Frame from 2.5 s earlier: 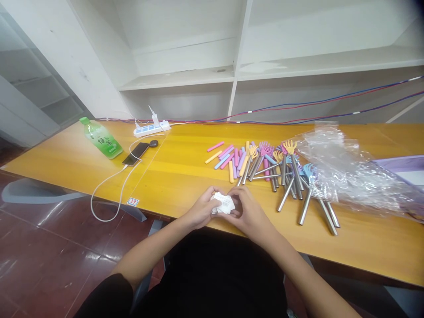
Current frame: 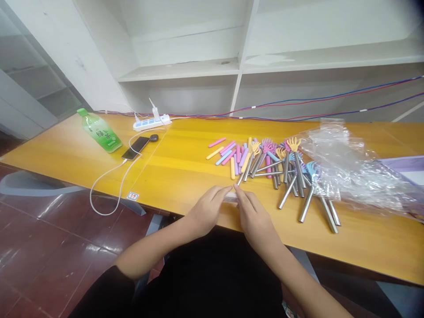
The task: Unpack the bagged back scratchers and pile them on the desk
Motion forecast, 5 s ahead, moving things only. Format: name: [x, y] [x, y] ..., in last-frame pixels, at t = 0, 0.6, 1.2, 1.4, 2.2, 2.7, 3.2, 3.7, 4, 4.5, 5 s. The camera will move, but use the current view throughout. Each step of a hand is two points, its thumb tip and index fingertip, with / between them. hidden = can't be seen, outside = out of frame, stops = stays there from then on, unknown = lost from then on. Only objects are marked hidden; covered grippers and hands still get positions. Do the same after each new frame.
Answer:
stack of pink label cards: [231, 197] [228, 197] [231, 198] [231, 198] [232, 206] [222, 201] [227, 201] [230, 206] [232, 211] stops
left hand: [224, 201]/[234, 190] [226, 201]/[235, 196] [229, 204]/[237, 195] [227, 207]/[233, 192] [230, 199]/[231, 195] [226, 203]/[220, 207] [226, 205]/[220, 209] [226, 214]/[225, 205] [232, 221]/[236, 203] [229, 220]/[231, 203] [228, 221]/[232, 201]
right hand: [239, 207]/[234, 186] [238, 210]/[233, 189] [238, 203]/[230, 186] [228, 206]/[231, 184] [231, 212]/[229, 193] [230, 213]/[223, 194] [222, 206]/[228, 191] [226, 211]/[225, 200] [232, 218]/[228, 201] stops

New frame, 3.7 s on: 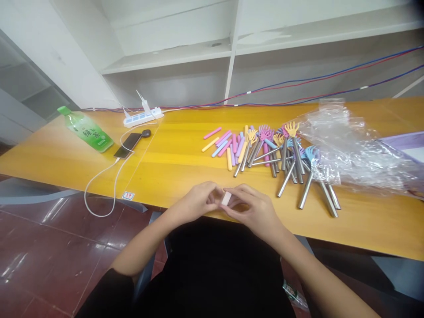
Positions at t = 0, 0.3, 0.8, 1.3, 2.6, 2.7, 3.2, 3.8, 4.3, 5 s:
stack of pink label cards: [227, 199] [229, 204] [226, 203] [228, 203] [227, 201] [227, 201] [211, 200] [210, 198] [210, 206] [196, 189]
left hand: [224, 207]/[222, 199] [230, 214]/[233, 196] [227, 213]/[228, 196] [225, 214]/[229, 194] [228, 210]/[225, 202] [230, 212]/[226, 203] [212, 211]/[215, 204] [208, 205]/[214, 202] [209, 213]/[217, 204] [190, 195]/[219, 200]
right hand: [223, 204]/[221, 193] [230, 212]/[224, 194] [228, 213]/[224, 194] [230, 212]/[226, 193] [225, 209]/[223, 197] [226, 210]/[223, 198] [216, 225]/[213, 185] [215, 205]/[207, 188] [210, 225]/[201, 190] [195, 198]/[190, 182]

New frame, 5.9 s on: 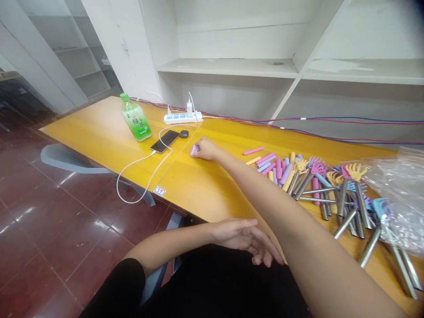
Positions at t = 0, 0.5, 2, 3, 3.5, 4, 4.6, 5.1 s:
stack of pink label cards: [195, 151] hidden [208, 150] stops
yellow telescopic back scratcher: [361, 199] [361, 199] [361, 199] [355, 193] [375, 189] [385, 212] [359, 211] [350, 210]
yellow handle grip: [270, 181] [270, 181] [270, 181] [270, 181] [270, 181] [270, 181] [268, 173] [248, 152]
left hand: [258, 219]/[274, 263] [262, 234]/[274, 277] [263, 229]/[269, 230] unknown
right hand: [191, 156]/[196, 151] [183, 161]/[186, 146] [353, 197]/[341, 194] [358, 199]/[367, 206] [363, 188]/[371, 197] [382, 202]/[360, 210] [351, 203]/[336, 218] [342, 202]/[332, 218]

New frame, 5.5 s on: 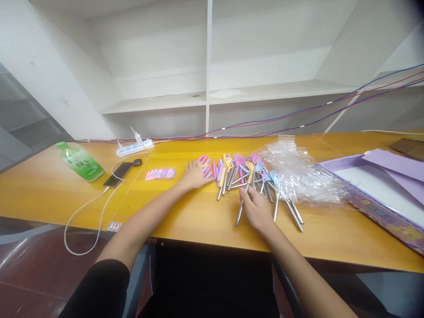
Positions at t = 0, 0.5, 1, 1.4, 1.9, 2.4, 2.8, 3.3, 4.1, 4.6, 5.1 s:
yellow telescopic back scratcher: [246, 191] [258, 190] [266, 198] [267, 183] [268, 174] [279, 170] [248, 192] [239, 200] [238, 201] [238, 202] [221, 199]
yellow handle grip: hidden hidden hidden hidden hidden [228, 157] [202, 200] [200, 208] [199, 210] [198, 212] [197, 206]
pile of pastel handle grips: [209, 169] [224, 159] [230, 158] [236, 154] [235, 150] [214, 162] stops
pile of back scratchers: [248, 176] [253, 174] [258, 172] [259, 167] [258, 162] [256, 168] stops
pile of clear plastic bags: [299, 173] [299, 173] [303, 169] [304, 161] [302, 158] [294, 167] stops
left hand: [214, 174]/[202, 165] [233, 168]/[226, 164] [250, 168]/[233, 159] [253, 162]/[237, 155] [251, 157]/[237, 151] [232, 160]/[229, 155] [200, 205]/[200, 208] [197, 211]/[200, 209] [196, 211]/[200, 208] [195, 214]/[200, 212] [193, 210]/[198, 206]
right hand: [240, 187]/[246, 200] [250, 186]/[255, 197] [263, 198]/[257, 187] [264, 183]/[258, 174] [265, 174]/[261, 164] [271, 168]/[264, 156] [241, 187]/[236, 191] [231, 195]/[234, 197] [230, 198]/[232, 200] [229, 201]/[227, 202] [242, 192]/[241, 184]

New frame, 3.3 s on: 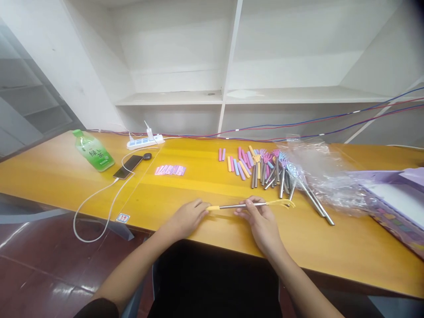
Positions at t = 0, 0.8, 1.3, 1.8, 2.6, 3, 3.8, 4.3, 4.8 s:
yellow telescopic back scratcher: [255, 204] [255, 206] [256, 207] [237, 201] [233, 215] [231, 218] [229, 218] stops
yellow handle grip: [211, 208] [210, 210] [209, 212] [208, 206] [209, 210] [212, 214] [209, 215] stops
left hand: [208, 211]/[211, 209] [207, 211]/[210, 208] [206, 214]/[211, 212] [205, 209]/[209, 206] [204, 209]/[208, 209] [205, 213]/[211, 210] [208, 216]/[209, 217] stops
right hand: [248, 199]/[249, 201] [247, 201]/[247, 203] [245, 204]/[242, 205] [260, 196]/[258, 188] [236, 210]/[236, 218] [233, 208]/[235, 220] [231, 209]/[231, 220] [230, 210]/[233, 220] [228, 212]/[234, 223]

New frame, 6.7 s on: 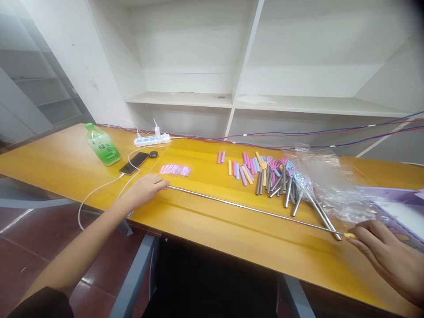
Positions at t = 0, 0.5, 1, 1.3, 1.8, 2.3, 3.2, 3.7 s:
yellow telescopic back scratcher: [257, 210] [260, 214] [254, 208] [244, 203] [238, 212] [232, 210] [231, 209] [235, 210]
yellow handle grip: [165, 185] [165, 185] [166, 185] [189, 191] [221, 211] hidden hidden hidden
left hand: [163, 186]/[165, 188] [167, 188]/[163, 186] [169, 185]/[168, 184] [190, 191]/[186, 191] [225, 214]/[215, 214] [216, 211]/[214, 209] [205, 200]/[200, 201] [200, 199]/[196, 199]

